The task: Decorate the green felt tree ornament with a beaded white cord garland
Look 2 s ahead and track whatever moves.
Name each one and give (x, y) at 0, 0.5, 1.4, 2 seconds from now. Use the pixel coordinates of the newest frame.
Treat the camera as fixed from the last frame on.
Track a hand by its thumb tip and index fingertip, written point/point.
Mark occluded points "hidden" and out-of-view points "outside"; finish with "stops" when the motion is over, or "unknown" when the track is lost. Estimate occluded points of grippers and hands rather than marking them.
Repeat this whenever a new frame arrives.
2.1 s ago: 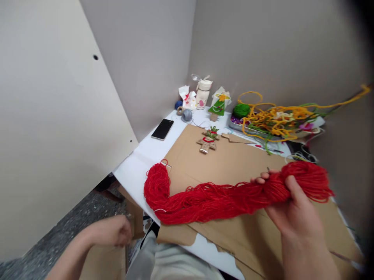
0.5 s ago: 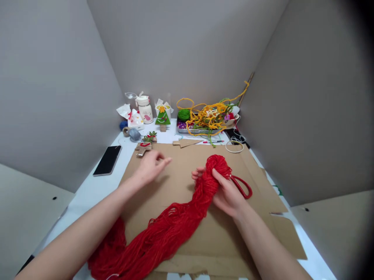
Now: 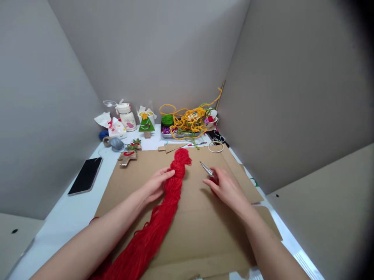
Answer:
red yarn hank: (159, 220) (155, 215) (150, 223) (161, 232)
red-handled scissors: (210, 174) (234, 167) (236, 170) (236, 170)
left hand: (176, 173)/(179, 171) (172, 172)/(172, 166) (169, 173)/(171, 177) (149, 189)/(140, 201)
right hand: (204, 180)/(206, 173) (234, 168)/(240, 167) (173, 175)/(174, 176) (193, 186)/(189, 187)

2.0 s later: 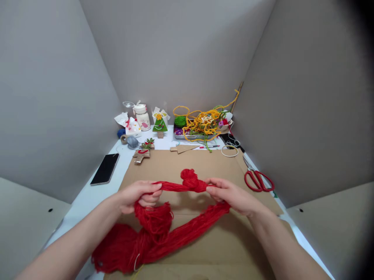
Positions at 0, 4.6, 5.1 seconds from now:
red yarn hank: (172, 229) (166, 234) (145, 278)
small red yarn tie scrap: hidden (232, 205) (224, 217)
left hand: (163, 186)/(154, 197) (99, 179)/(98, 178) unknown
right hand: (206, 189)/(201, 189) (232, 163)/(233, 166) (227, 170)/(234, 174)

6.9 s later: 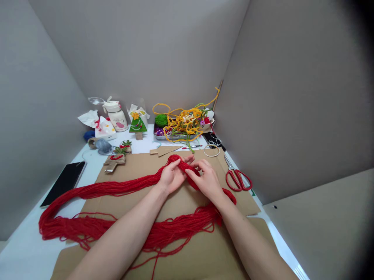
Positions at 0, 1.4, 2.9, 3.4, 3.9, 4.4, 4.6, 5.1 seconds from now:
red yarn hank: (161, 232) (162, 234) (158, 234) (155, 235) stops
red-handled scissors: (235, 176) (235, 176) (233, 176) (212, 196) (207, 196) (207, 198) (209, 200) (209, 201)
left hand: (182, 160)/(184, 161) (192, 168)/(189, 170) (189, 168)/(187, 165) (189, 167)/(186, 165) (191, 171)/(189, 168) (194, 176)/(190, 173) (195, 177)/(191, 173) (196, 181)/(191, 175)
right hand: (189, 169)/(190, 169) (201, 167)/(201, 168) (231, 174)/(233, 172) (206, 196)/(210, 186) (199, 199)/(205, 188) (200, 199)/(206, 193) (200, 200)/(206, 194) (197, 203)/(204, 197)

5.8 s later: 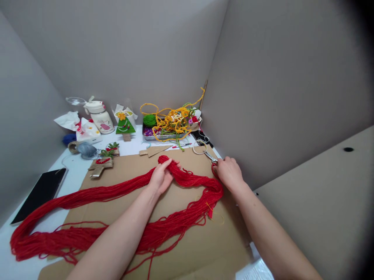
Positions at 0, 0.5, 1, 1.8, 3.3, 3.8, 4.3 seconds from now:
red yarn hank: (149, 235) (147, 235) (147, 237) (149, 235) hidden outside (141, 262)
red-handled scissors: (214, 161) (220, 167) stops
small red yarn tie scrap: (210, 213) (210, 213) (210, 213) (210, 213) (210, 213) (212, 213) (234, 222)
left hand: (172, 160)/(173, 161) (171, 160)/(173, 162) (169, 158)/(173, 155) (166, 155)/(170, 149) unknown
right hand: (215, 164)/(218, 164) (188, 166)/(189, 169) (272, 256)/(267, 249) (190, 150)/(190, 152) unknown

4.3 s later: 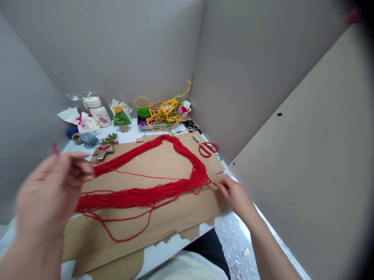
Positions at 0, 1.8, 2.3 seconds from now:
red yarn hank: (140, 197) (125, 199) (126, 199)
small red yarn tie scrap: (214, 184) (258, 214) hidden
left hand: (75, 162)/(91, 155) (188, 176)/(187, 179) (188, 176)/(188, 179)
right hand: (219, 184)/(220, 189) (270, 224)/(266, 219) (192, 185)/(196, 189)

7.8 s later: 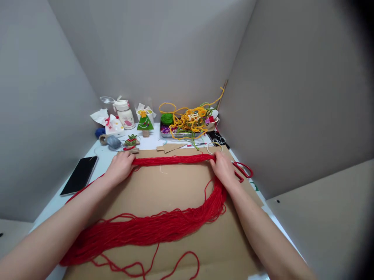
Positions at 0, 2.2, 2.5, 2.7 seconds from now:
red yarn hank: (152, 228) (152, 226) (135, 244) (132, 248)
right hand: (213, 158)/(215, 159) (118, 175)/(124, 170) (105, 175)/(112, 155) (96, 150)/(108, 141)

